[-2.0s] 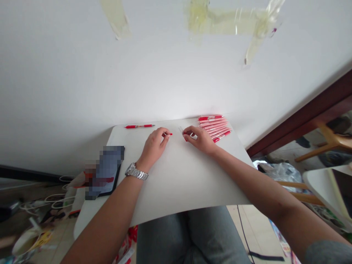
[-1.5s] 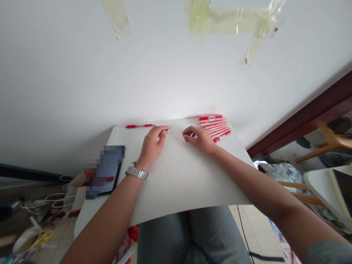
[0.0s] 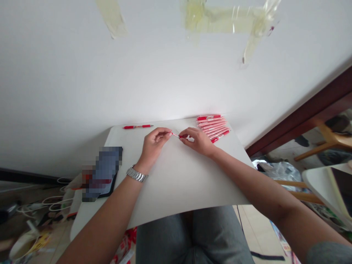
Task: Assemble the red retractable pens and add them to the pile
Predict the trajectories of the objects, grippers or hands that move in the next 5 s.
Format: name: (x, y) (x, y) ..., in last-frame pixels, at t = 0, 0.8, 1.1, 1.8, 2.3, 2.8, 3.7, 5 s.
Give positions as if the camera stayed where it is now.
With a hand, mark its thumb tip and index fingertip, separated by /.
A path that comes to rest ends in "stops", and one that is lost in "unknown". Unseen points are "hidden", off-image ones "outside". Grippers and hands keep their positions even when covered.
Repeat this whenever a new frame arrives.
clear pen barrel with red clip: (181, 136) (181, 136) (182, 133) (185, 129) (185, 130) (187, 129) (187, 130) (182, 134)
small red pen push button: (174, 134) (181, 138) (184, 139) (186, 136) (185, 137) (187, 136) (187, 136) hidden
clear plastic pen tube: hidden hidden hidden (179, 133) (179, 133) hidden hidden (164, 129)
left hand: (172, 134)/(170, 132) (171, 133)/(170, 132) (164, 130)/(165, 129) (168, 134)/(170, 132) (172, 138)/(177, 134) (181, 143)/(185, 133) (172, 139)/(176, 137) (167, 130)/(162, 126)
right hand: (181, 139)/(179, 138) (181, 138)/(180, 137) (182, 134)/(183, 134) (185, 130)/(187, 130) (186, 133)/(188, 131) (187, 131)/(189, 129) (187, 131)/(189, 130) (183, 140)/(182, 133)

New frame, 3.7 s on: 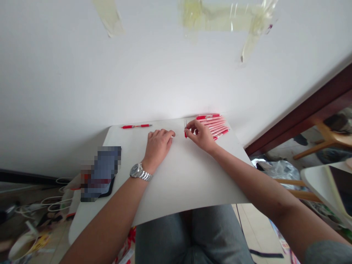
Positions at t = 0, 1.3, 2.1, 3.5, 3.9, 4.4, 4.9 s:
clear plastic pen tube: hidden (163, 129) (168, 130) (171, 132) stops
left hand: (171, 139)/(175, 137) (166, 130)/(161, 125) (170, 132)/(164, 126) (171, 133)/(171, 132) (172, 132)/(172, 132) (171, 133)/(170, 130) (170, 132)/(169, 129)
right hand: (186, 131)/(188, 130) (182, 139)/(181, 133) (182, 138)/(178, 134) (181, 138)/(178, 134) (182, 134)/(180, 132) (181, 134)/(182, 135) (182, 134)/(182, 134)

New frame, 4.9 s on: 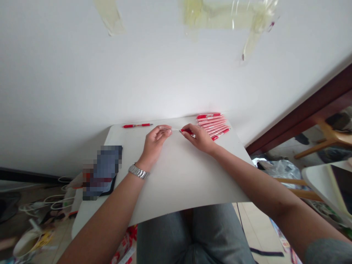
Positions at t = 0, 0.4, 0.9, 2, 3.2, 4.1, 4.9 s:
left hand: (171, 131)/(170, 128) (170, 130)/(169, 128) (171, 131)/(170, 128) (171, 131)/(170, 129) (149, 133)/(147, 130) (149, 137)/(147, 139) (148, 126)/(147, 128)

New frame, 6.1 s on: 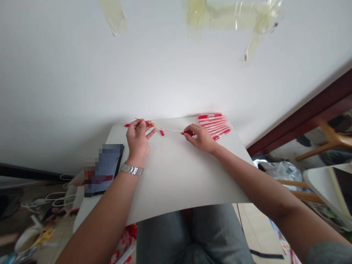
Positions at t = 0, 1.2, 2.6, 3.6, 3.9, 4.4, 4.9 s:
red ink refill: (149, 124) (167, 127) (170, 125) stops
red rubber pen grip: (162, 133) (162, 133) (162, 133) (162, 133) (162, 133) (161, 132) (155, 123)
left hand: (145, 120)/(143, 122) (159, 123)/(157, 125) (149, 125)/(148, 123) (156, 132)/(158, 131) (157, 132)/(158, 131) (163, 135)/(161, 129) (159, 128)/(154, 121)

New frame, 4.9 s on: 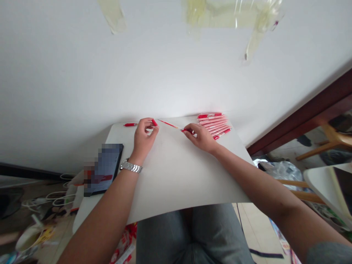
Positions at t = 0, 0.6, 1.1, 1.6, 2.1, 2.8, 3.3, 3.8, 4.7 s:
red rubber pen grip: (154, 122) (150, 119) (154, 121) (156, 123) (160, 125) (166, 128) (166, 128) (169, 124) (169, 124)
left hand: (159, 127)/(153, 121) (155, 123)/(147, 118) (159, 125)/(151, 119) (158, 124)/(152, 120) (163, 127)/(158, 125) (169, 131)/(165, 128) (169, 131)/(165, 128) (155, 122)/(152, 123) (157, 134)/(152, 133)

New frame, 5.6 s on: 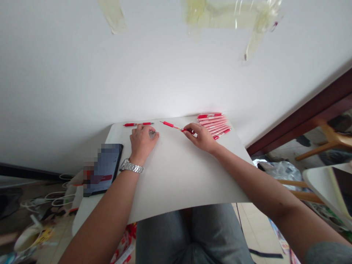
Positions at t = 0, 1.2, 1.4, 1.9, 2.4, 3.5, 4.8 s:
small metal pen spring: (153, 133) (155, 128) (155, 127) (156, 122) (159, 123) (161, 124) (162, 122)
left hand: (157, 133)/(156, 132) (157, 129)/(155, 126) (157, 129)/(154, 125) (155, 124)/(153, 123) (157, 123)/(154, 124) (160, 125)/(158, 124) (149, 121)/(150, 123)

